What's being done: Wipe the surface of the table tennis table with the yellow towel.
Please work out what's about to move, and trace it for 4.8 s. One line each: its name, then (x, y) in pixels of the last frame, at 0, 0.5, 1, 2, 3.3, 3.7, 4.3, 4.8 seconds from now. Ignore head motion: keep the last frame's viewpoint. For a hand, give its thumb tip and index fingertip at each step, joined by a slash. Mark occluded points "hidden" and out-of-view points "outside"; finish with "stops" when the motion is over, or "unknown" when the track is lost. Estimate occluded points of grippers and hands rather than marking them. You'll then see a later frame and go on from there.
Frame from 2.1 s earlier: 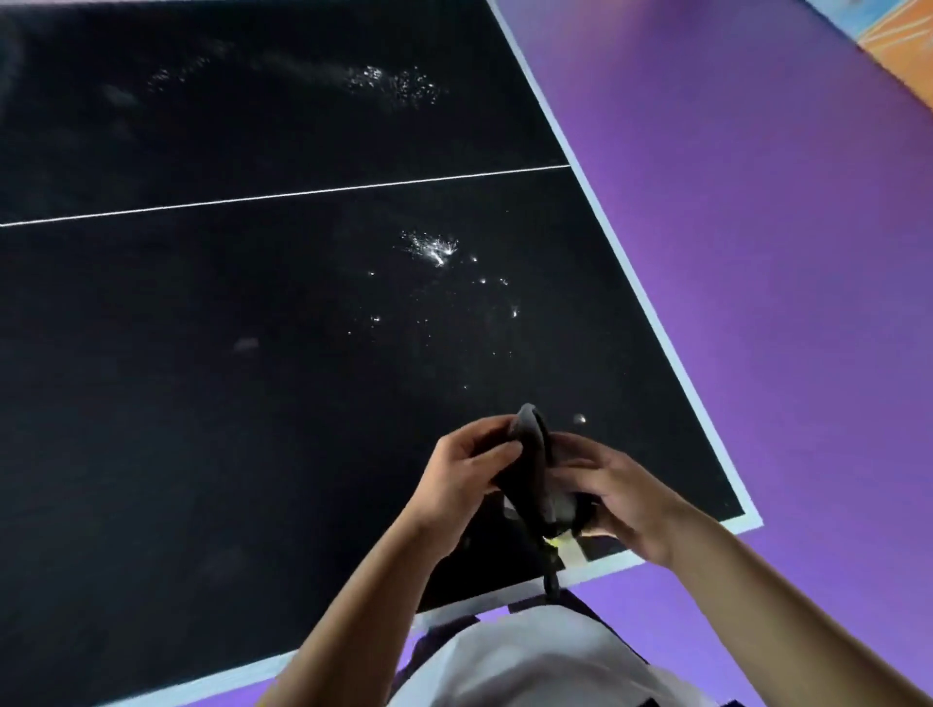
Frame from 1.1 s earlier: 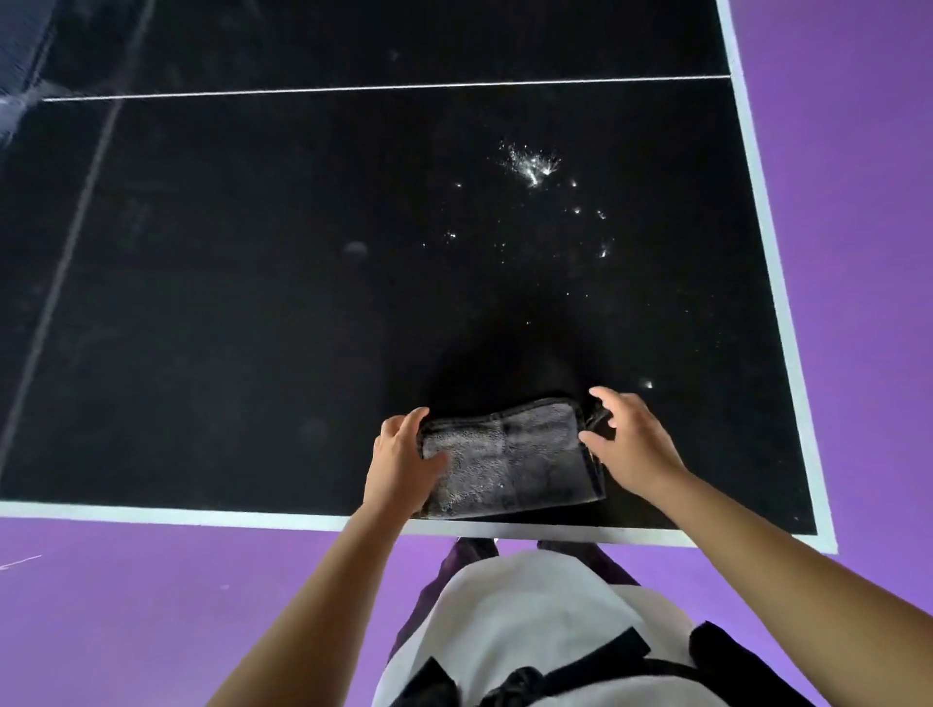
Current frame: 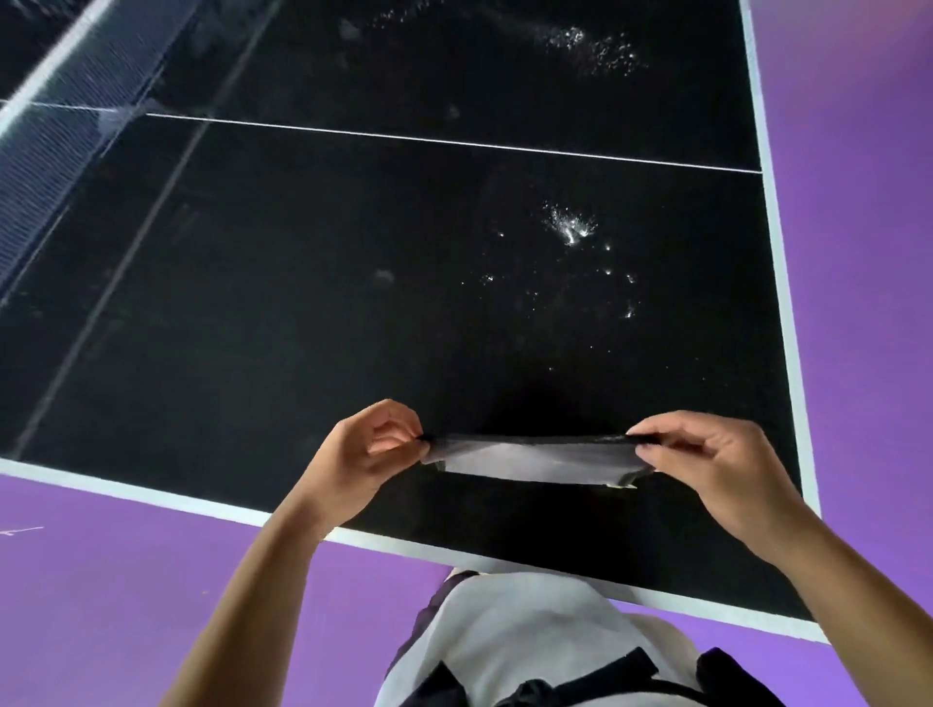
yellow and gray towel: (536, 458) (537, 475) (535, 474) (565, 472) (774, 378) (681, 329) (738, 232) (565, 153)
left hand: (426, 450)/(421, 442) (442, 397)/(434, 390) (447, 507)/(459, 502) (507, 471)/(503, 452) (734, 345)/(726, 325) (654, 291)/(655, 267) (414, 316)/(380, 305) (418, 312)/(381, 303)
right hand: (641, 451)/(627, 437) (629, 389)/(621, 375) (627, 525)/(615, 505) (607, 450)/(608, 449) (842, 375)/(779, 350) (730, 290)/(666, 311) (702, 228)/(733, 227) (529, 163)/(550, 160)

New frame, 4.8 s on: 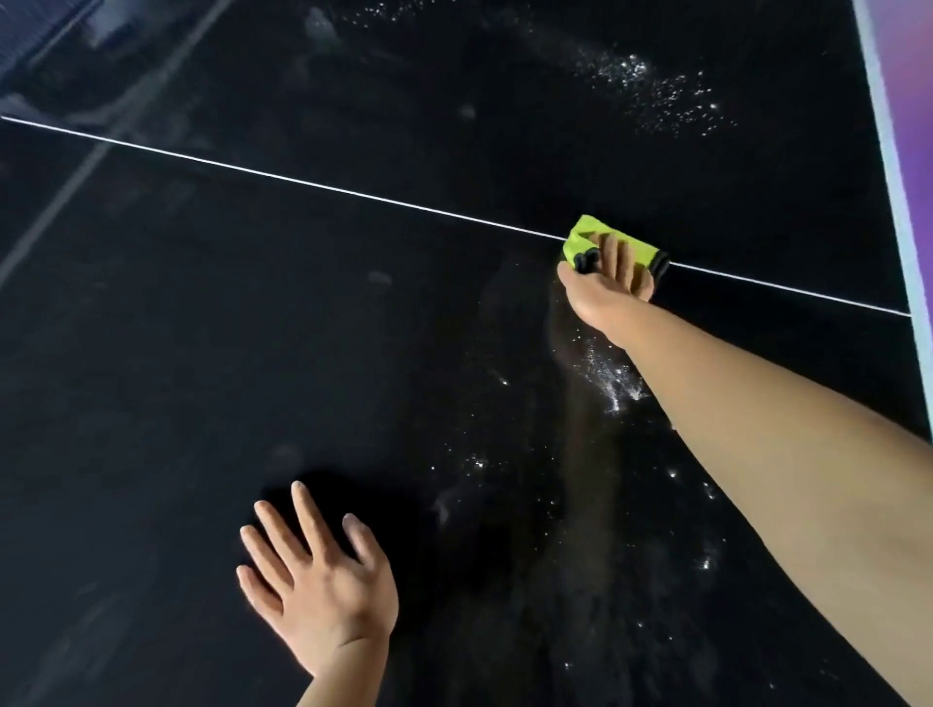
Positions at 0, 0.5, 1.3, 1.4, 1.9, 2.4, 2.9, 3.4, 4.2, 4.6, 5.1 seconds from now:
yellow and gray towel: (614, 254) (479, 363) outside outside (414, 584) outside (802, 552) (767, 384) (606, 381) (571, 615) outside
left hand: (347, 524)/(291, 492) (337, 526)/(285, 495) outside/(257, 636) outside/(199, 649) outside outside (373, 605)/(318, 551) (422, 559)/(355, 522) (418, 557)/(354, 524) (421, 556)/(359, 522) (420, 559)/(362, 522)
right hand: (558, 265)/(587, 254) (464, 403)/(452, 347) outside outside (358, 636)/(362, 560) outside (813, 510)/(795, 520) (702, 389)/(723, 356) (584, 422)/(565, 376) (555, 681)/(521, 612) outside

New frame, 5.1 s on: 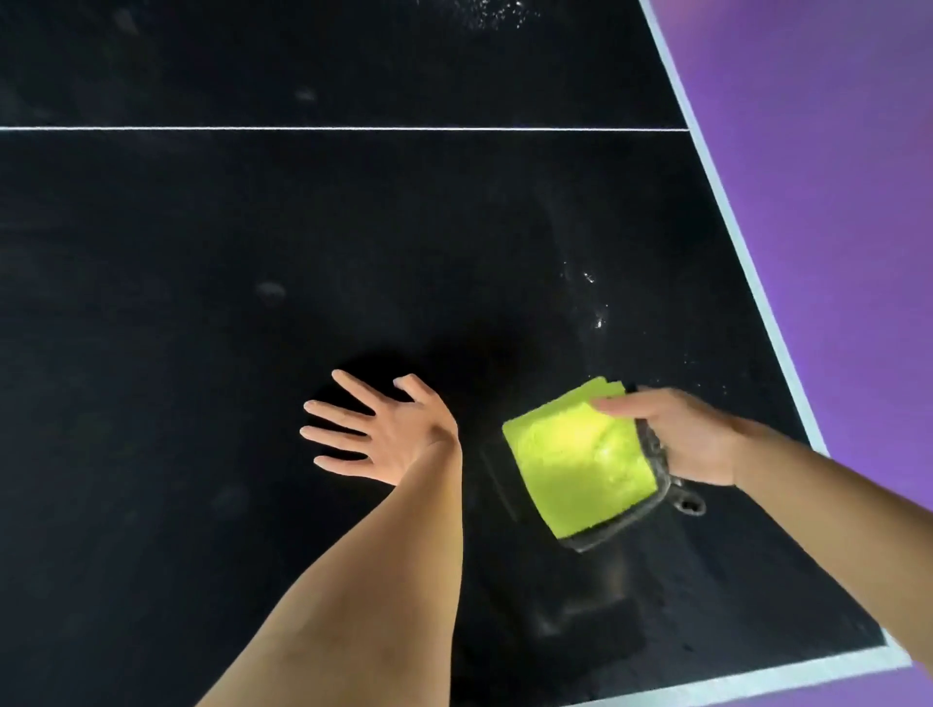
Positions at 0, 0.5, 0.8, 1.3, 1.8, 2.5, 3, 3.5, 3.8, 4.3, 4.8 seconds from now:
yellow and gray towel: (583, 462) (576, 165) (467, 162) (466, 329) (599, 701) (743, 288) (567, 122) (519, 181) (542, 223) (619, 440) outside
left hand: (398, 385)/(341, 382) (400, 383)/(339, 380) (398, 386)/(334, 383) (396, 383)/(337, 380) (466, 428)/(462, 380) (507, 364)/(462, 331) (506, 368)/(462, 332) (506, 369)/(462, 332) (506, 362)/(462, 328) (507, 362)/(464, 328) (492, 377)/(484, 357)
right hand: (583, 421)/(579, 412) (568, 128)/(572, 139) (445, 190)/(441, 166) (460, 367)/(429, 332) outside/(580, 705) (754, 261)/(741, 260) (555, 137)/(553, 117) (522, 202)/(501, 181) (548, 254)/(525, 225) (620, 487)/(592, 443) outside

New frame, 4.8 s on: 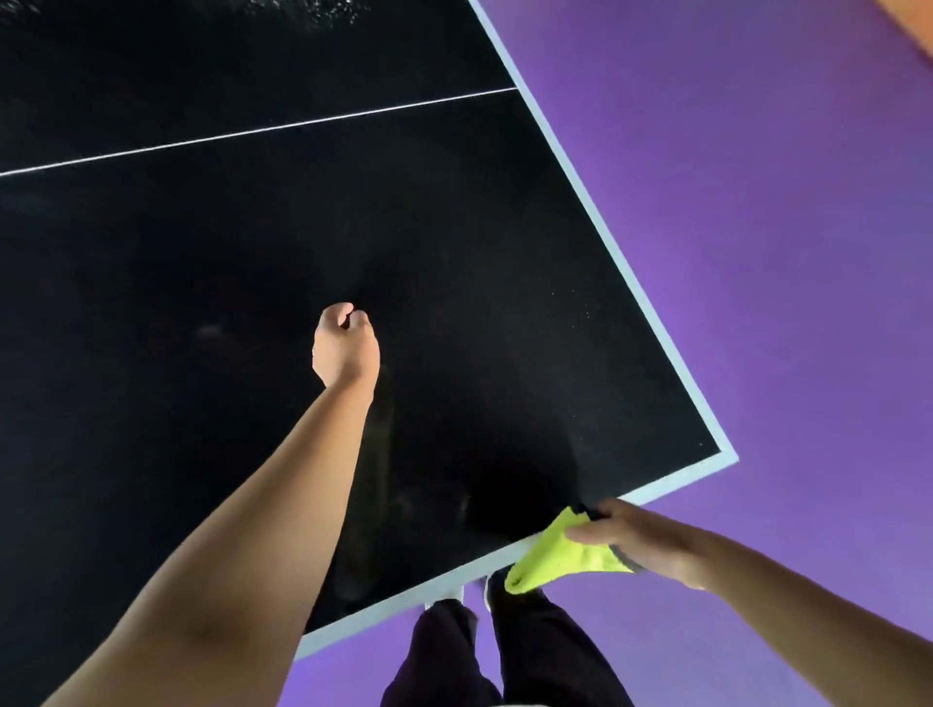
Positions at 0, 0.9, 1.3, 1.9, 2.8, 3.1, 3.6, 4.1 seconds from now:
yellow and gray towel: (566, 552) (930, 379) (882, 362) (737, 220) (497, 202) (553, 306) (735, 528) (599, 165)
left hand: (359, 316)/(355, 305) (611, 357)/(592, 339) (592, 403)/(543, 399) (564, 381)/(512, 389) (622, 374)/(593, 396) (730, 439)/(730, 491) (796, 438)/(773, 437) (722, 365)/(704, 359)
right hand: (558, 542)/(564, 553) outside/(902, 314) (909, 323)/(846, 332) (730, 195)/(712, 207) (513, 236)/(478, 218) (586, 342)/(539, 330) (735, 535)/(728, 546) (594, 153)/(589, 172)

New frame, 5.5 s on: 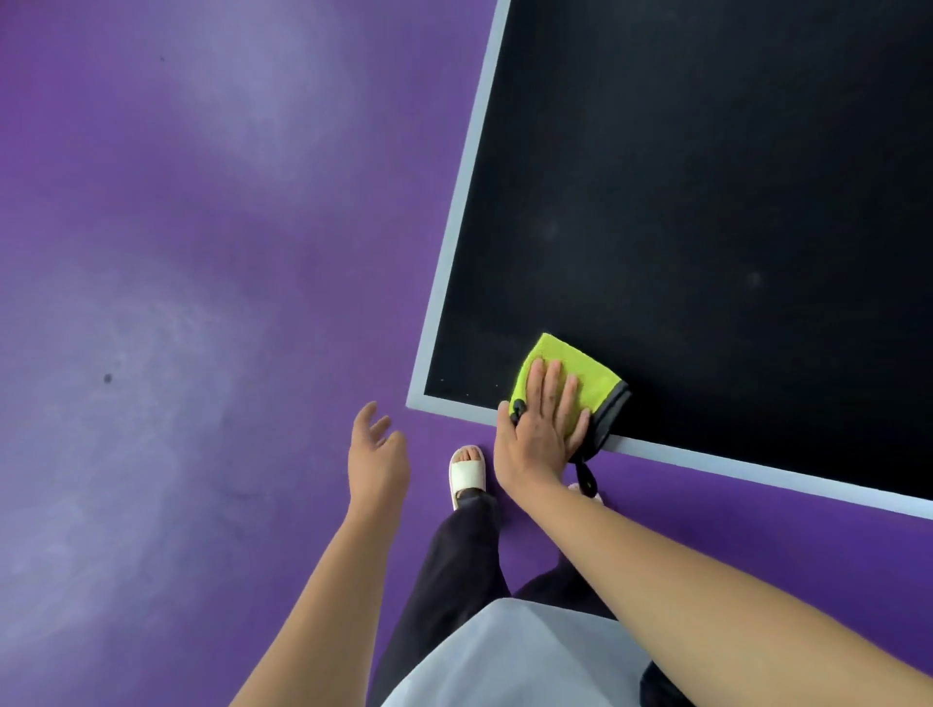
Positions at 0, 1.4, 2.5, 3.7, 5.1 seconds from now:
yellow and gray towel: (567, 394) (382, 331) outside outside outside
left hand: (393, 439)/(373, 403) (325, 378)/(334, 354) outside outside outside
right hand: (511, 402)/(546, 359) (378, 309)/(389, 319) outside outside outside

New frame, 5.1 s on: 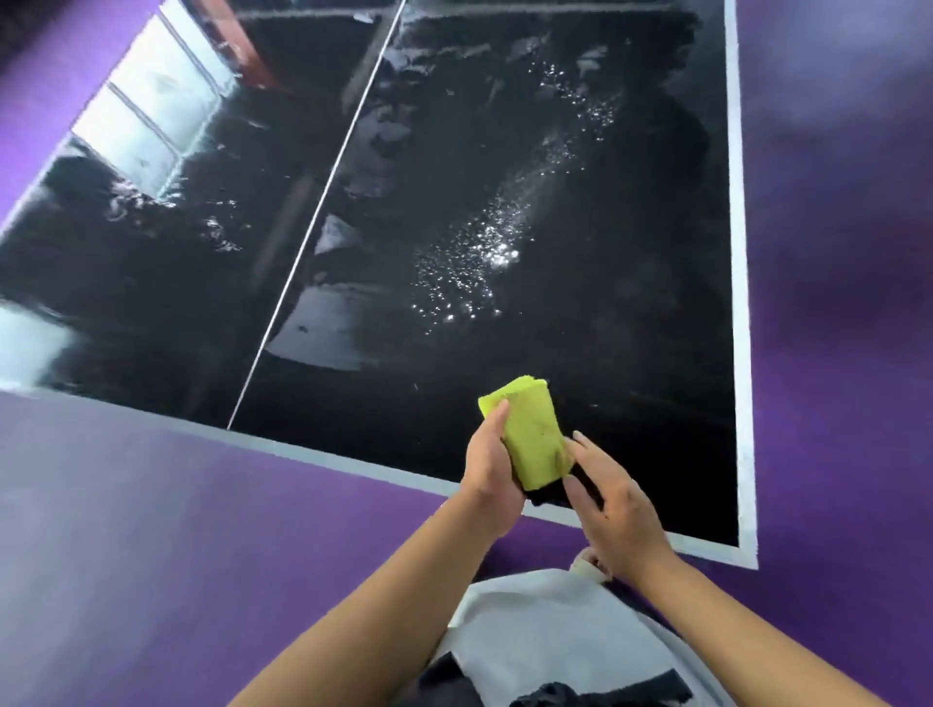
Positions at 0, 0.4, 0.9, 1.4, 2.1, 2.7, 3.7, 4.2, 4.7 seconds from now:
yellow and gray towel: (528, 433) (166, 378) (383, 450) (635, 502) (520, 437) (176, 310) (427, 369) (705, 442) (753, 544)
left hand: (508, 403)/(533, 413) (180, 373)/(167, 356) (412, 475)/(408, 429) (673, 545)/(674, 492) (494, 404)/(523, 413) (204, 313)/(212, 298) (443, 396)/(443, 359) (728, 476)/(741, 442) (762, 505)/(750, 526)
right hand: (567, 479)/(562, 440) (469, 461)/(485, 421) (536, 505)/(557, 470) (744, 586)/(770, 551) (632, 497)/(632, 452) (419, 439)/(439, 401) (516, 486)/(554, 458) (650, 541)/(674, 525) (764, 574)/(771, 522)

